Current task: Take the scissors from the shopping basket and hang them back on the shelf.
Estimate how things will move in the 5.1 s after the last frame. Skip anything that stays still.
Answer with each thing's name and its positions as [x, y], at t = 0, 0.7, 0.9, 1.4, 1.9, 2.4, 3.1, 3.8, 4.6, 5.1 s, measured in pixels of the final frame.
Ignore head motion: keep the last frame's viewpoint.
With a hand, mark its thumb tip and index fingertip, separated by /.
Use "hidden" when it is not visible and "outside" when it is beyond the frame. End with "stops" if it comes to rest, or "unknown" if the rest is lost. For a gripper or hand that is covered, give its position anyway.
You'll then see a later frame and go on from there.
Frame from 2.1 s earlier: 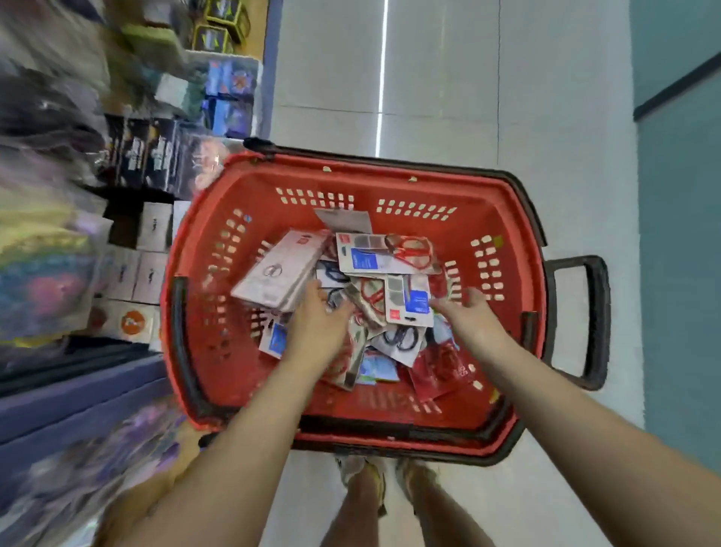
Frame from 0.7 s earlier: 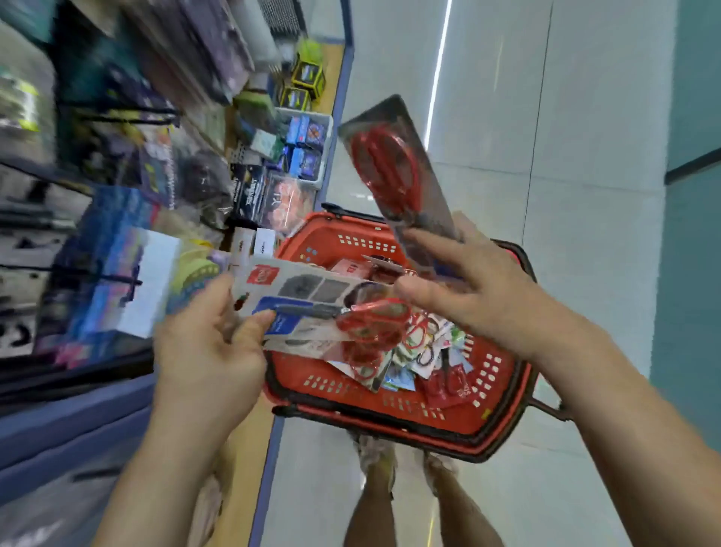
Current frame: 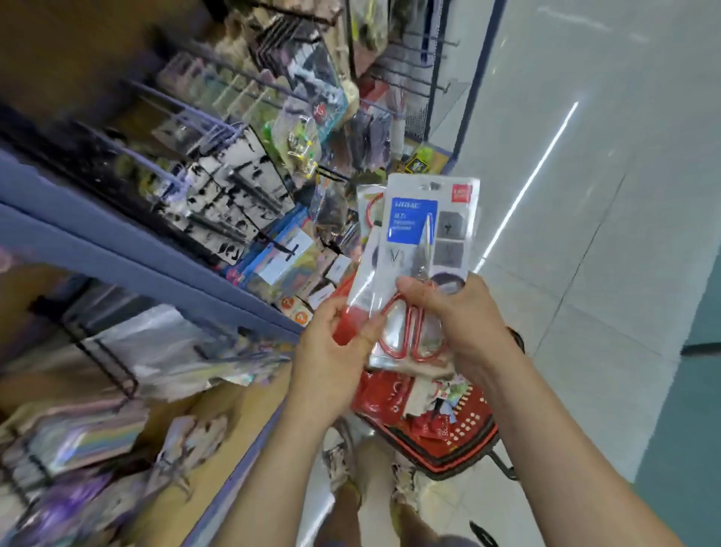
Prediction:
red-and-white 210mm scissors pack: [381, 389] outside outside hidden hidden hidden hidden hidden hidden hidden
small red Deli scissors pack: [422, 271] [106, 513] outside outside hidden hidden hidden hidden hidden hidden
large red Deli scissors pack: [366, 259] outside outside hidden hidden hidden hidden hidden hidden hidden
left hand: [389, 312]/[376, 302] outside outside unknown
right hand: [399, 283]/[403, 264] outside/[69, 523] outside unknown

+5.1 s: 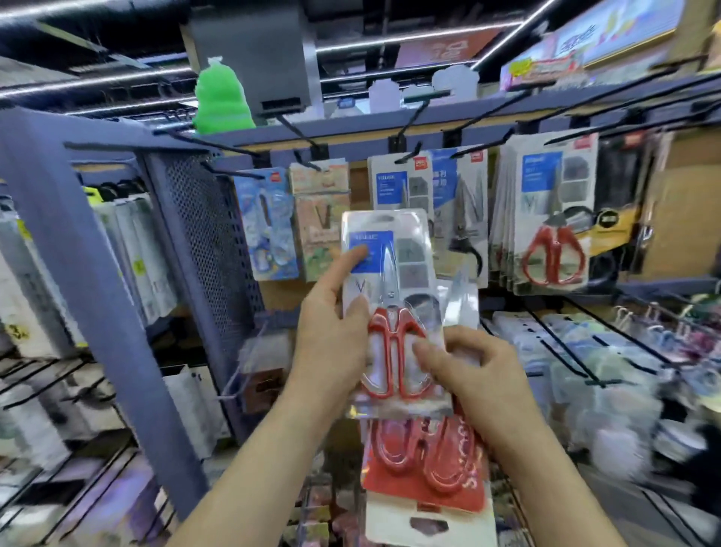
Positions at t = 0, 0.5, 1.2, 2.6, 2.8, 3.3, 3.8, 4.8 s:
red-and-white 210mm scissors pack: [428, 417] [515, 368] [476, 338] [495, 291] [510, 295] [521, 297] outside [689, 205]
small red Deli scissors pack: hidden hidden hidden [571, 268] [589, 277] [634, 326] outside outside
large red Deli scissors pack: [430, 519] [520, 474] [470, 436] [475, 433] [499, 445] [589, 447] outside outside
small red Deli scissors pack: hidden hidden hidden hidden hidden [678, 212] outside outside
small red Deli scissors pack: [392, 314] [447, 247] [421, 239] [406, 217] stops
left hand: [360, 304]/[367, 244] [440, 136]/[439, 136] [415, 219]/[400, 177] [479, 284]/[465, 291] [462, 287]/[479, 303] [466, 290]/[486, 297] [711, 242]/outside [660, 203]/[660, 171]
right hand: [410, 336]/[410, 352] [491, 316]/[485, 327] [460, 270]/[449, 290] [548, 301]/[550, 272] [569, 309]/[567, 279] [667, 307]/[671, 274] outside outside

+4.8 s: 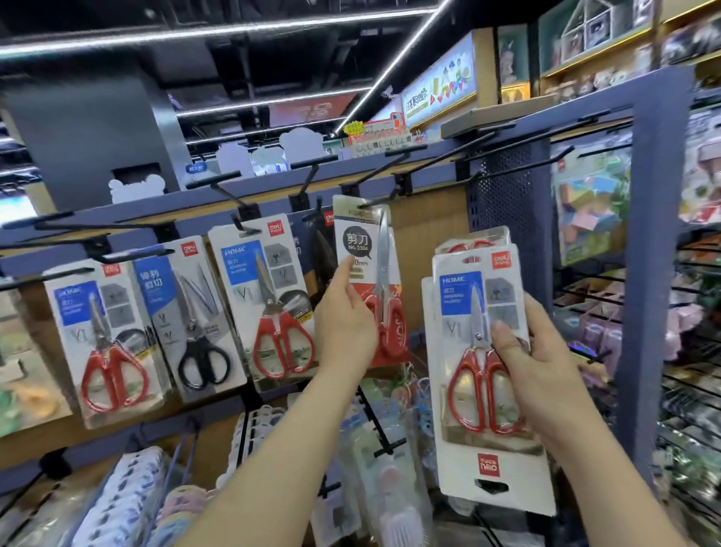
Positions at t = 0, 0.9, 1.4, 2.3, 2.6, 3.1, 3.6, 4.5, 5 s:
small red Deli scissors pack: [484, 347] [440, 338] [402, 354] [283, 376] [197, 370] [84, 503] outside [28, 384] [48, 348]
large red Deli scissors pack: [491, 468] [432, 448] [394, 488] outside [286, 528] outside outside [99, 472] [158, 471]
small red Deli scissors pack: [473, 239] [443, 233] [414, 247] [319, 324] [282, 354] [129, 396] [126, 361] [121, 309] [162, 314]
left hand: [346, 282]/[346, 249] [398, 284]/[404, 278] [375, 326]/[370, 314] [212, 294]/[235, 308] [97, 332]/[117, 321] [41, 378]/[23, 369] outside [3, 376]/outside [54, 349]/[40, 319]
right hand: [493, 322]/[485, 289] [453, 313]/[452, 282] [430, 330]/[423, 298] [264, 519]/[312, 386] [292, 465]/[332, 362] [109, 532]/outside outside [93, 391]/[88, 411] [163, 423]/[223, 328]

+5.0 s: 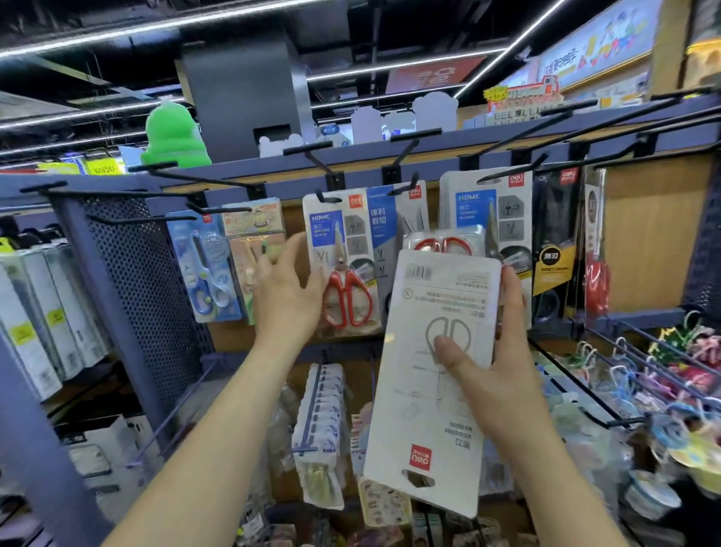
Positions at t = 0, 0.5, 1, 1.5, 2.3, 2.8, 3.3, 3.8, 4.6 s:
large red Deli scissors pack: [434, 378] [391, 398] [287, 338] [438, 337] [421, 395] [541, 300] [573, 274] [539, 263] [505, 234]
small red Deli scissors pack: [445, 242] [448, 254] [469, 325] [450, 388] [499, 345] [528, 468] [526, 445] [506, 405] [505, 353]
left hand: [322, 262]/[311, 236] [364, 363]/[371, 368] [257, 341]/[232, 287] [410, 440]/[426, 343] [315, 298]/[326, 285] [522, 172]/[500, 184] [557, 141]/[545, 152] [497, 275]/[507, 234] [510, 239]/[506, 221]
right hand: [437, 339]/[499, 265] [456, 319]/[429, 296] [474, 340]/[454, 336] [455, 335]/[414, 355] [529, 456]/[523, 452] [551, 427]/[533, 420] [590, 365]/[557, 373] [564, 315]/[546, 357] [576, 374]/[567, 316]

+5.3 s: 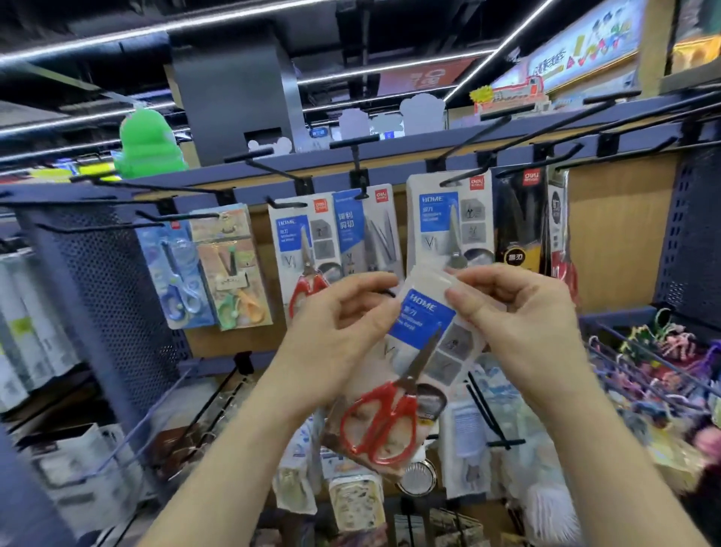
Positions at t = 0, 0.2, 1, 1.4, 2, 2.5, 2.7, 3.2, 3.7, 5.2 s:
small red Deli scissors pack: [403, 367] [381, 343] [310, 299] [312, 302] [320, 279] [323, 269] [327, 267] [327, 267] hidden hidden
left hand: [399, 306]/[402, 283] [353, 264]/[362, 255] [268, 183]/[270, 192] [268, 203]/[276, 202] [283, 274]/[274, 269] [283, 277]/[270, 267] [264, 315]/[271, 313] outside outside outside
right hand: [445, 290]/[448, 280] [388, 280]/[390, 257] [304, 316]/[285, 318] [304, 337]/[294, 345] [326, 319]/[323, 315] [355, 345]/[358, 307] [381, 364]/[369, 342] outside unknown

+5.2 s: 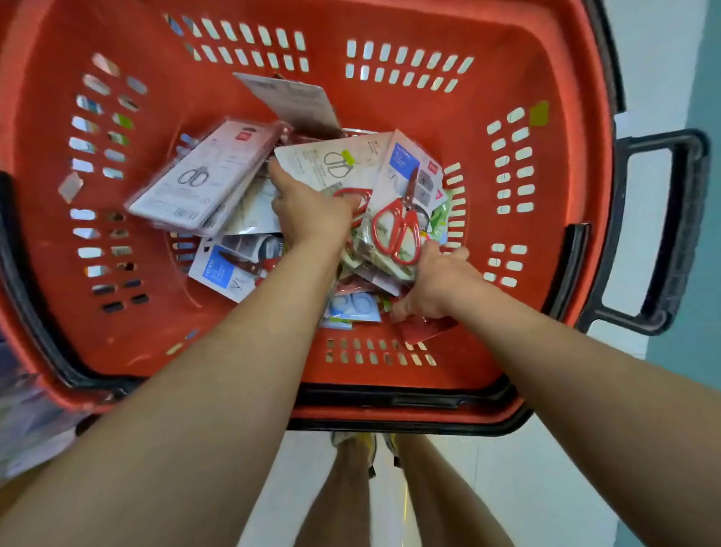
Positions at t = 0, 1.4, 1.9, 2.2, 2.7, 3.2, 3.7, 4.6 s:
bunch of red Deli scissors packs: [400, 209] [434, 217] [465, 199] [514, 126] [529, 26] [503, 90] hidden hidden
large red Deli scissors pack: hidden [316, 287] [161, 146] [63, 37] [225, 24] [185, 224] hidden hidden
left hand: [363, 193]/[281, 161] [300, 297]/[334, 239] [147, 96]/[63, 21] outside [284, 279]/[216, 261] unknown
right hand: [385, 317]/[431, 248] [426, 244]/[430, 225] [451, 247]/[458, 220] [480, 187]/[488, 155] [359, 113]/[375, 93] [302, 206]/[301, 123] unknown

